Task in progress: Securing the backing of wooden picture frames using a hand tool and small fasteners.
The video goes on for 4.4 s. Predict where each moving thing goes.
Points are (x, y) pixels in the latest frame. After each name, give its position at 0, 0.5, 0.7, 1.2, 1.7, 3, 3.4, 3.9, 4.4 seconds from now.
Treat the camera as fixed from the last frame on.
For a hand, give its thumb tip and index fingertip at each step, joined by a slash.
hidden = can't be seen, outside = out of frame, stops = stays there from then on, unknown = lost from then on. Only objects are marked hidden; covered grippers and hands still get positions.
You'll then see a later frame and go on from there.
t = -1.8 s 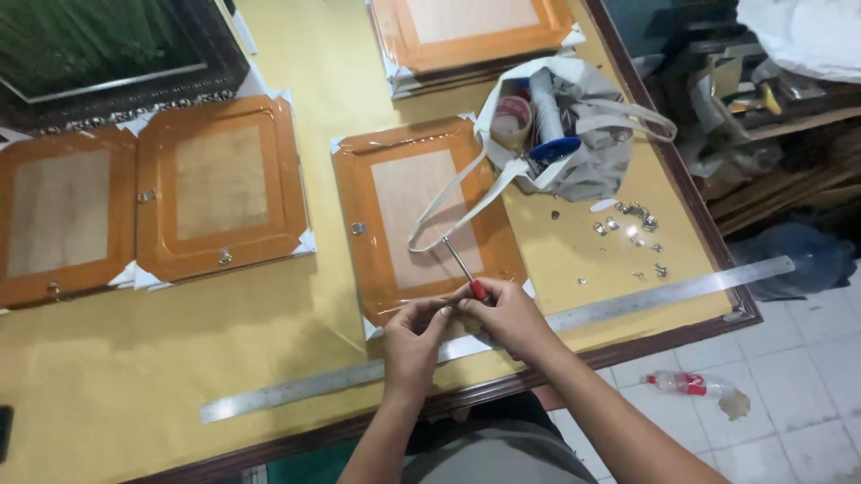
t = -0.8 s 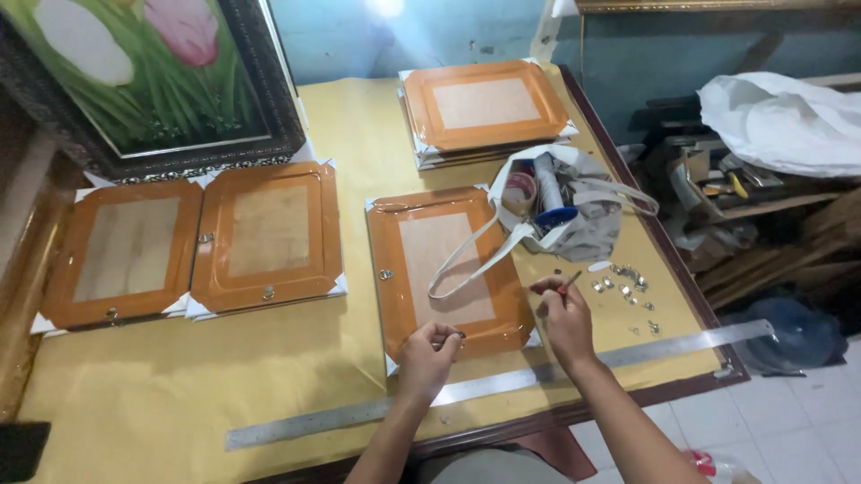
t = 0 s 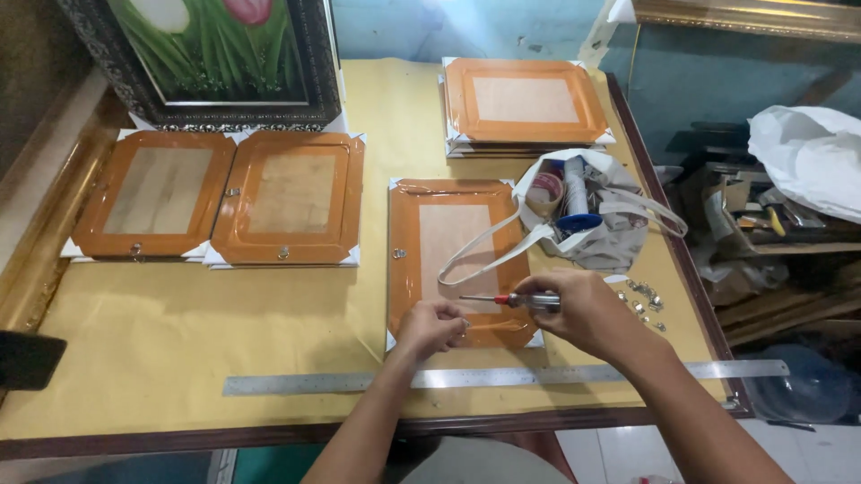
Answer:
red-collared screwdriver: (511, 300) (505, 321) (502, 325) (500, 325) (495, 326) (488, 321) (486, 320) (475, 324) (480, 324)
right hand: (531, 317)/(514, 295) (529, 335)/(512, 313) (526, 339)/(509, 315) (520, 338)/(505, 316) (507, 325)/(511, 316) (511, 326)/(493, 310) (507, 321)/(488, 310) (488, 321)/(477, 320) (490, 304)/(512, 312)

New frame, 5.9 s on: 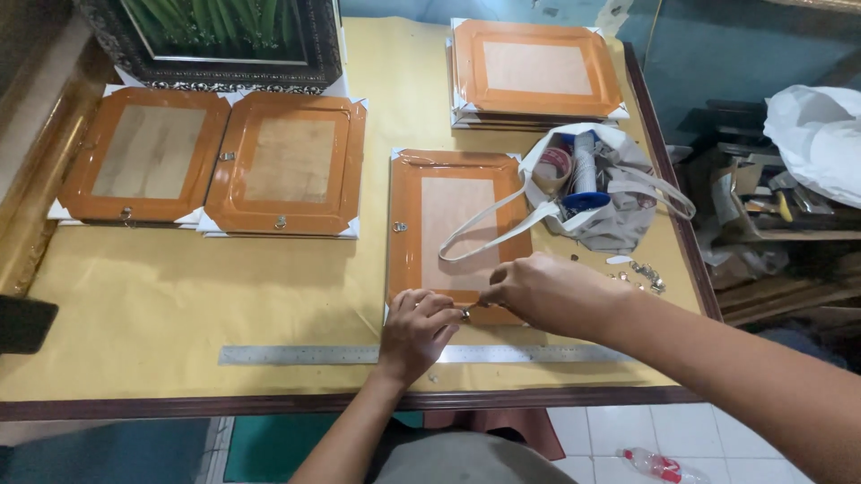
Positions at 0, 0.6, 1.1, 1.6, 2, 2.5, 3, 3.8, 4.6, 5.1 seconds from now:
right hand: (498, 300)/(492, 306) (484, 292)/(492, 296) (494, 294)/(495, 301) (497, 301)/(490, 311) (511, 292)/(477, 273) (491, 282)/(495, 278) (491, 269)/(514, 278) (499, 288)/(479, 302) (472, 283)/(491, 287) (486, 281)/(504, 282)

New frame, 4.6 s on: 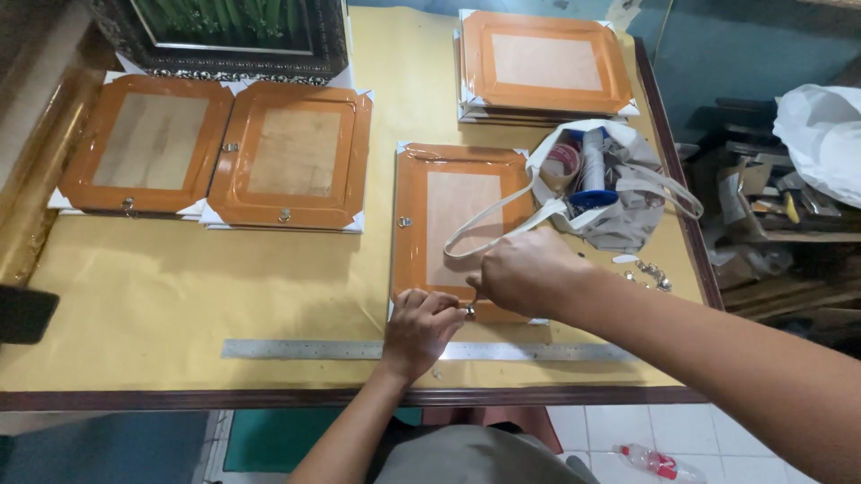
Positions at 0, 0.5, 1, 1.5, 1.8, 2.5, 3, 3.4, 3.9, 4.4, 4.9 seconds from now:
right hand: (482, 278)/(500, 283) (496, 277)/(513, 278) (490, 279)/(502, 273) (495, 278)/(505, 270) (494, 301)/(501, 306) (478, 292)/(523, 297) (491, 342)/(496, 319) (486, 297)/(502, 303) (491, 282)/(498, 298) (487, 289)/(495, 289) (529, 311)/(509, 299)

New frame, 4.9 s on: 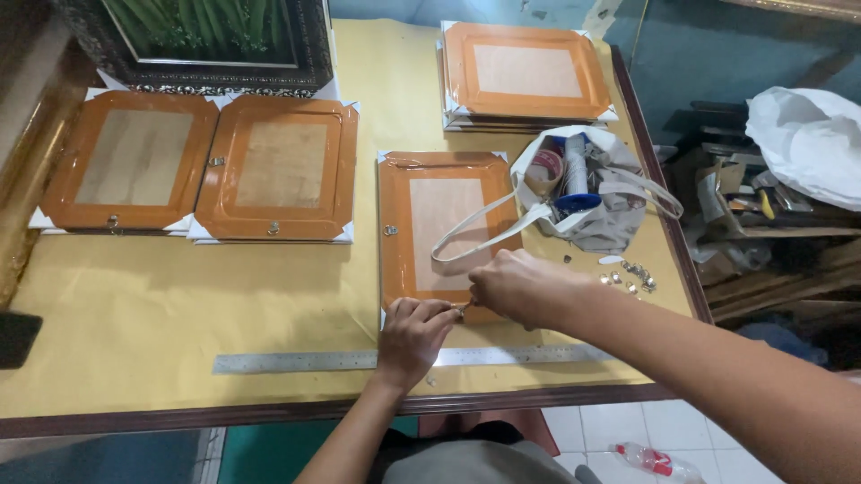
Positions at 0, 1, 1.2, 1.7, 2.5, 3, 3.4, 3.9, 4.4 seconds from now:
right hand: (517, 314)/(497, 304) (489, 289)/(495, 298) (486, 282)/(514, 285) (484, 288)/(510, 288) (502, 297)/(493, 304) (523, 295)/(471, 308) (474, 278)/(463, 272) (471, 288)/(491, 270) (475, 293)/(504, 274)

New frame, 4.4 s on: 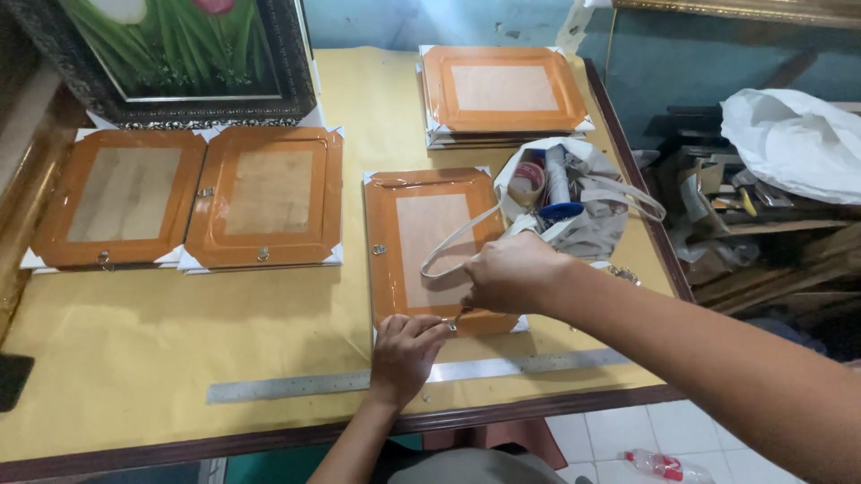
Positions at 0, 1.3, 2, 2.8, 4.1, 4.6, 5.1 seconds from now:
right hand: (460, 308)/(488, 287) (470, 307)/(476, 312) (468, 286)/(477, 291) (459, 308)/(462, 321) (482, 297)/(493, 297) (469, 292)/(491, 295) (479, 294)/(496, 296)

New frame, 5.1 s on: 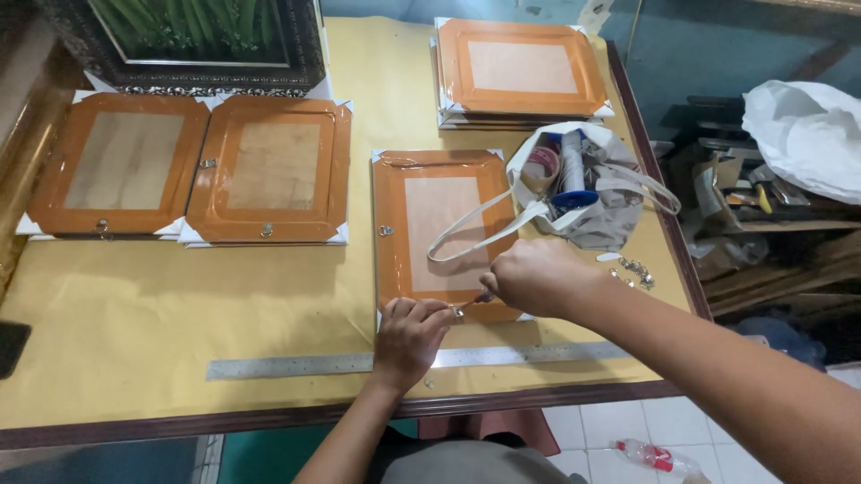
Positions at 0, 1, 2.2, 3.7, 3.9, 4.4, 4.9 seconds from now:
red-collared screwdriver: (482, 296) (464, 297) (478, 285) (470, 303) stops
right hand: (490, 281)/(507, 283) (465, 286)/(482, 288) (500, 288)/(460, 271) (492, 288)/(492, 289) (483, 295)/(477, 307) (489, 304)/(481, 310) (496, 296)/(480, 308)

